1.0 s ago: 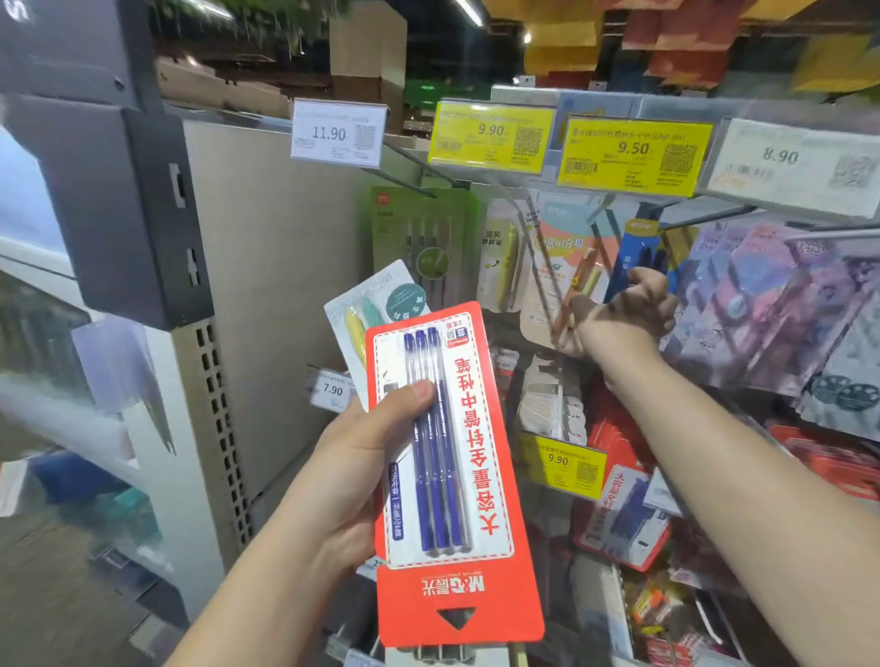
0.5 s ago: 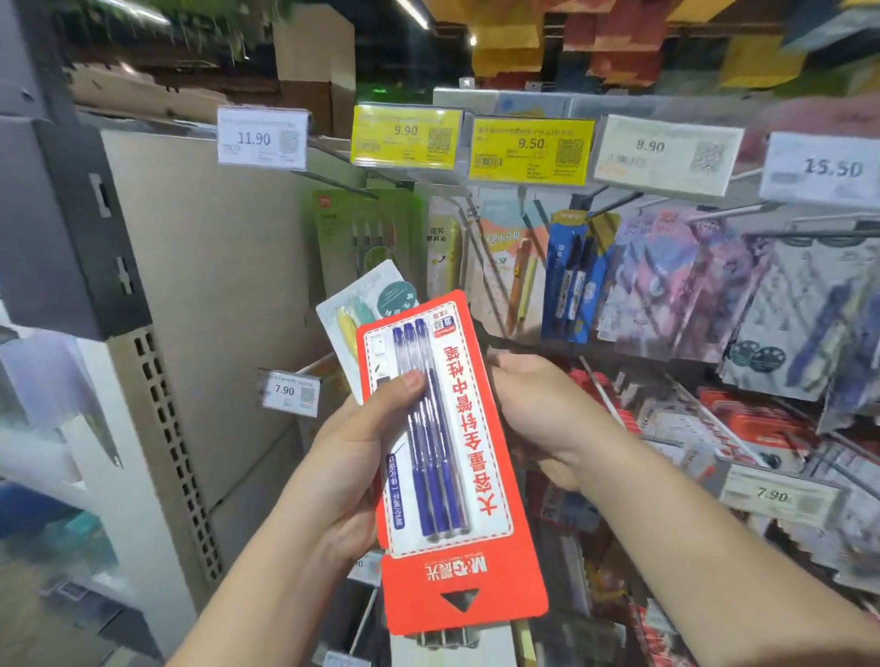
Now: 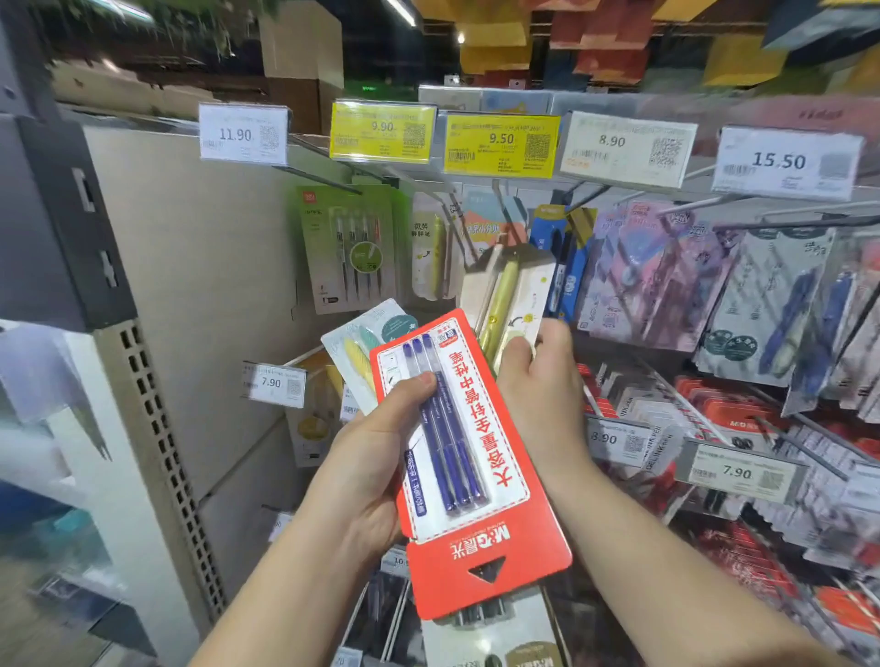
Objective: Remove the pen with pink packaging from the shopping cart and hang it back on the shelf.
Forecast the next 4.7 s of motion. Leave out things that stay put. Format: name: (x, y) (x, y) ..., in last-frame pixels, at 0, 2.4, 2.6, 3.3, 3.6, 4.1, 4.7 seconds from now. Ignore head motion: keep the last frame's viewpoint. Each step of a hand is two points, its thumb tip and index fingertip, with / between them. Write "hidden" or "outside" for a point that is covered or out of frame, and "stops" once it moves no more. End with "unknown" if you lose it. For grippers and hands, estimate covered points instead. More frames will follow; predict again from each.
white pack with one yellow-green pen: (506, 303) (390, 255) (388, 260) (406, 245) (422, 250) (431, 248) (431, 248)
red pack of three blue pens: (461, 461) (349, 442) (353, 439) (344, 420) (337, 422) (361, 419) (436, 440)
white pack of three black pens: (484, 622) (375, 593) (375, 587) (349, 559) (337, 559) (363, 567) (460, 588)
white pack with teal and yellow pens: (366, 351) (231, 333) (240, 328) (249, 304) (249, 310) (270, 313) (336, 352)
left hand: (424, 391)/(434, 387) (324, 365)/(332, 372) (288, 366)/(310, 359) (323, 343)/(330, 348) (321, 347)/(330, 350) (345, 349)/(357, 353) (421, 370)/(425, 369)
right hand: (524, 332)/(521, 340) (409, 187)/(417, 217) (411, 188)/(416, 214) (421, 259)/(423, 267) (450, 262)/(454, 266) (449, 276)/(462, 267) (432, 423)/(445, 404)

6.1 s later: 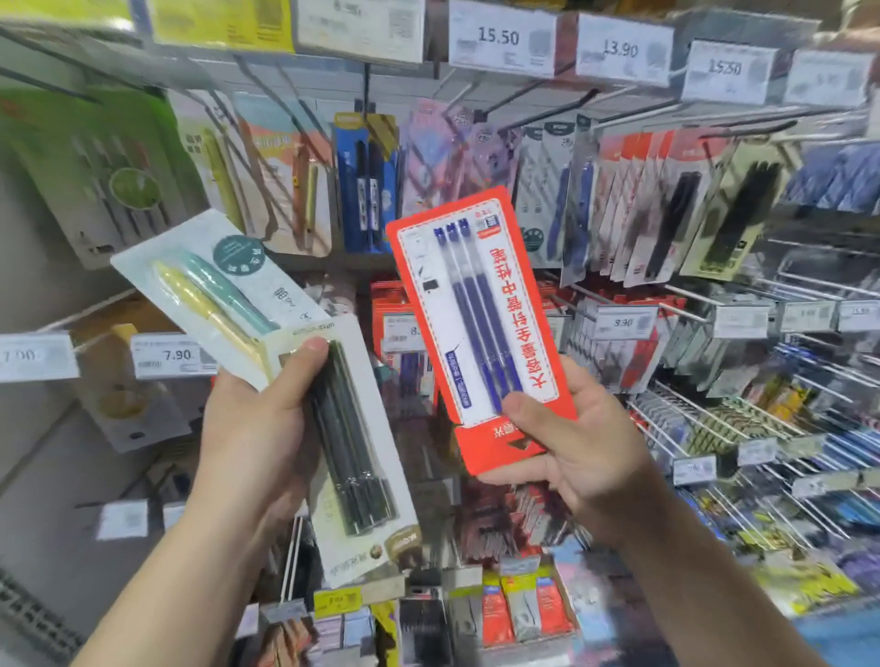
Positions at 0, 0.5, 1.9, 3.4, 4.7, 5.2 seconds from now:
red pack of three blue pens: (481, 334) (571, 369) (445, 447) (405, 376) stops
white pack of three black pens: (341, 447) (379, 521) (311, 526) (294, 512) (449, 440) (453, 422)
white pack with teal and yellow pens: (224, 305) (262, 381) (196, 385) (173, 369) (321, 330) (365, 299)
left hand: (316, 337)/(309, 318) (344, 410)/(343, 381) (274, 417)/(267, 393) (261, 408)/(254, 386) (434, 372)/(390, 348) unknown
right hand: (512, 401)/(503, 358) (672, 425)/(639, 394) (421, 385)/(420, 379) (415, 350)/(424, 334) (510, 490)/(497, 472) (514, 473)/(487, 468)

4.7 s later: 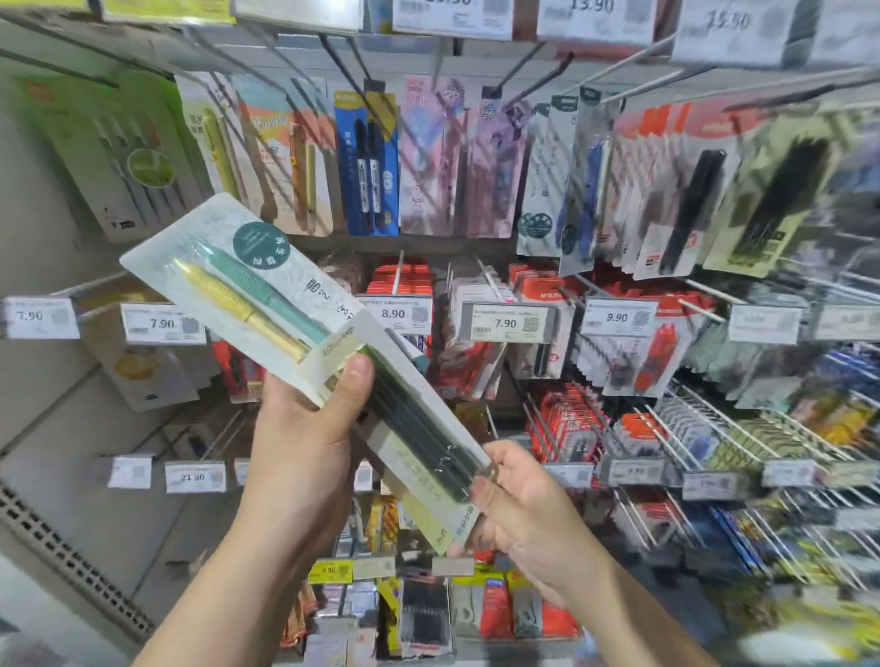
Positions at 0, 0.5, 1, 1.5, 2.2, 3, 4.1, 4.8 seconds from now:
white pack of three black pens: (406, 426) (417, 409) (517, 453) (719, 458) (856, 246) (839, 208) (784, 193) (784, 193)
light olive-green pack of three black pens: hidden hidden (397, 375) (488, 376) (729, 364) (708, 358) (639, 351) (668, 331)
white pack with teal and yellow pens: (261, 305) (303, 276) (347, 246) (452, 245) (642, 240) (634, 238) (582, 244) (573, 233)
right hand: (459, 482)/(458, 463) (464, 466)/(441, 457) (602, 417)/(566, 408) (815, 359)/(779, 368) outside outside (866, 144)/outside (664, 425)/(648, 413)

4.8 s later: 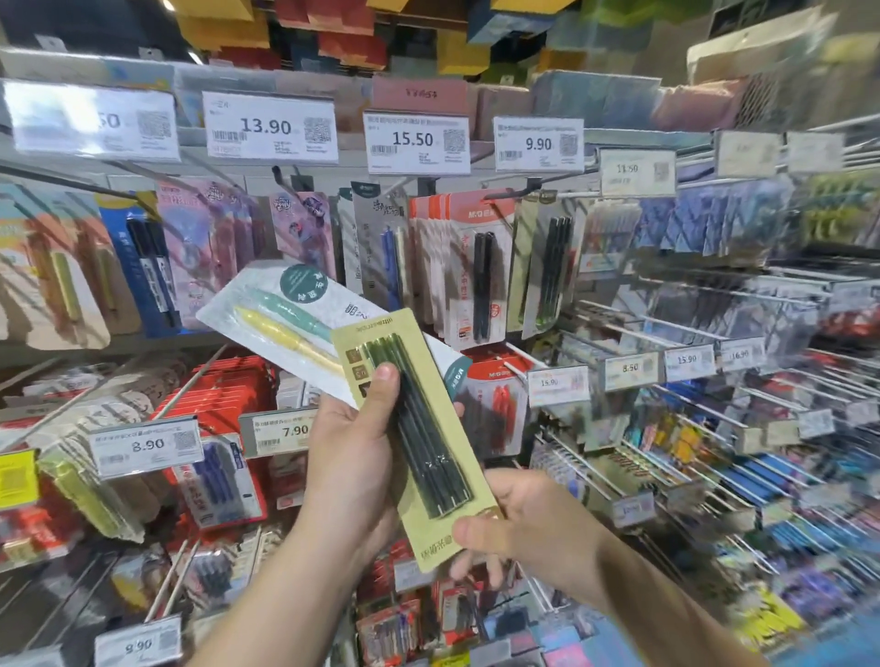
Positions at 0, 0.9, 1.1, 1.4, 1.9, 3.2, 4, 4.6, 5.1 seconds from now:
light olive-green pack of three black pens: (417, 435) (599, 376) (605, 324) (602, 283) (600, 273) (549, 270) (555, 256) stops
white pack with teal and yellow pens: (323, 337) (346, 356) (355, 361) (356, 358) (378, 358) (375, 366) (396, 407) (419, 377) (421, 350)
left hand: (394, 367)/(400, 361) (390, 377)/(390, 351) (392, 383)/(390, 356) (391, 384)/(391, 357) (400, 381)/(399, 354) (396, 442)/(385, 383) (367, 462)/(365, 430) (351, 310)/(350, 325) (407, 284)/(417, 290)
right hand: (453, 525)/(440, 513) (617, 281)/(598, 288) (613, 235)/(604, 238) (617, 208)/(617, 199) (607, 197)/(606, 182) (580, 206)/(581, 221) (434, 325)/(420, 290) (415, 339)/(423, 343) (419, 238)/(416, 235)

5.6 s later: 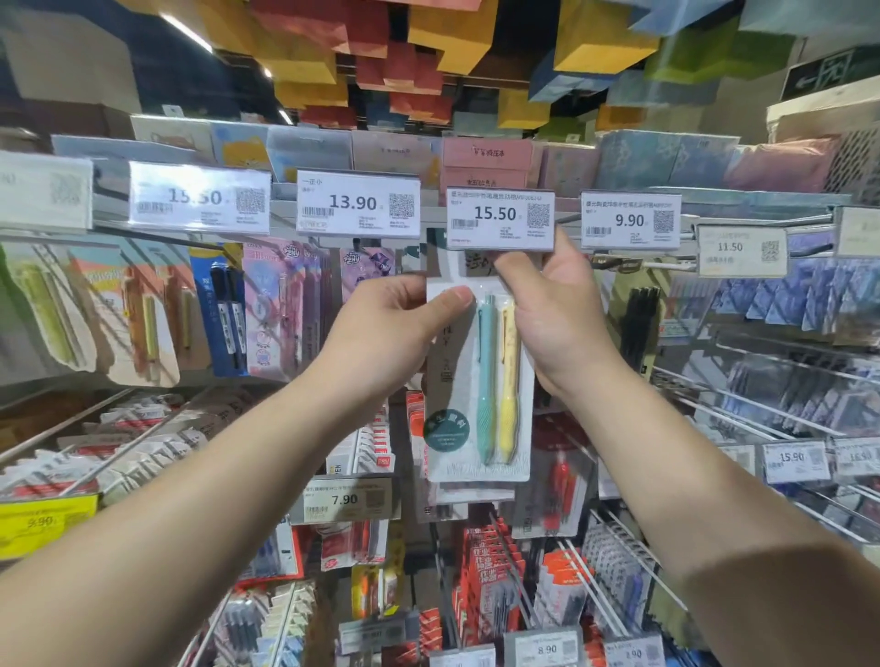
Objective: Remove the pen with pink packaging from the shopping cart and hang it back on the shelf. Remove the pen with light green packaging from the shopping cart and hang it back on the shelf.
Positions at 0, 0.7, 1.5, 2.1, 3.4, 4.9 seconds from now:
white pack with teal and yellow pens: (478, 371) (483, 364) (467, 359) (448, 338) (486, 416) hidden
left hand: (461, 291)/(470, 309) (475, 275)/(479, 306) (462, 326)/(460, 326) (333, 351)/(340, 353) outside outside
right hand: (493, 255)/(492, 224) (505, 263)/(484, 236) (487, 264)/(484, 260) (466, 287)/(498, 283) outside unknown

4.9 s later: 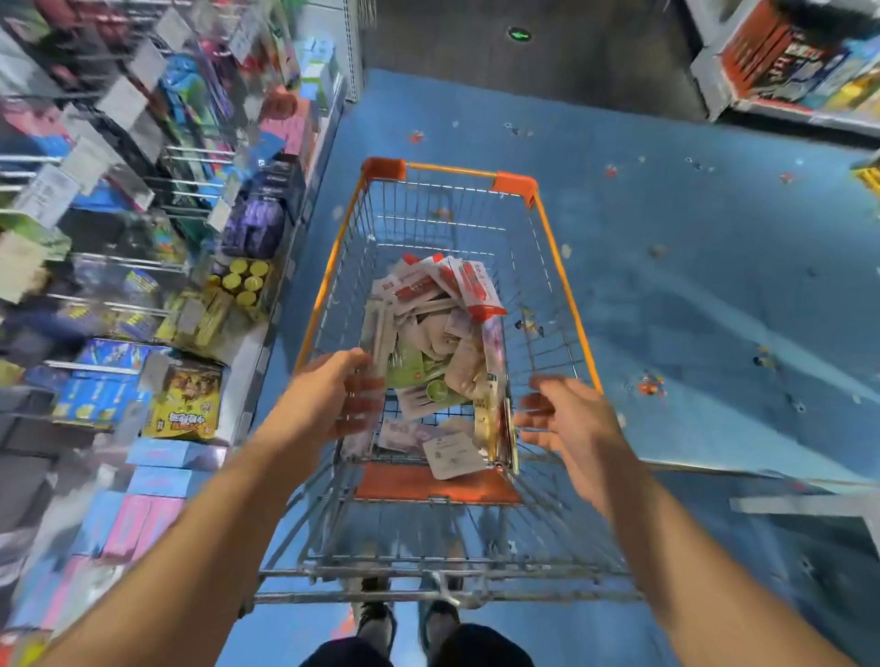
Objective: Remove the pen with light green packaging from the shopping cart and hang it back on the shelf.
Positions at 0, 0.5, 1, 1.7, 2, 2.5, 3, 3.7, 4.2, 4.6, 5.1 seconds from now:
pink-purple pen pack: (360, 429) (360, 429) (360, 429) (365, 416) (371, 419) (382, 413) (351, 409) (367, 380) hidden hidden hidden
pen pack with white barcode backing: (454, 454) (454, 454) (453, 470) (410, 486) (401, 485) (387, 482) (434, 441) (416, 426) (427, 419) (405, 410) (404, 433)
pink-purple pen pack: (408, 436) (408, 436) (408, 436) (410, 440) (409, 441) (409, 438) (428, 396) (468, 339) (414, 380) (379, 390) (378, 414)
left hand: (361, 354)/(375, 365) (387, 391)/(389, 399) (377, 422)/(380, 423) (388, 412)/(354, 408) (394, 423)/(366, 413) (389, 413)/(383, 416) (378, 395)/(366, 393) (415, 413)/(420, 400) (415, 360)/(415, 372) (400, 376)/(392, 378) (394, 400)/(386, 394)
right hand: (536, 383)/(527, 387) (476, 397)/(471, 394) (430, 433)/(437, 426) (416, 450)/(426, 442) (402, 459)/(417, 446) (406, 451)/(410, 443) (451, 420)/(453, 408) (487, 362)/(483, 356) (449, 394)/(447, 385) (461, 428)/(461, 418) (430, 443)/(452, 415)

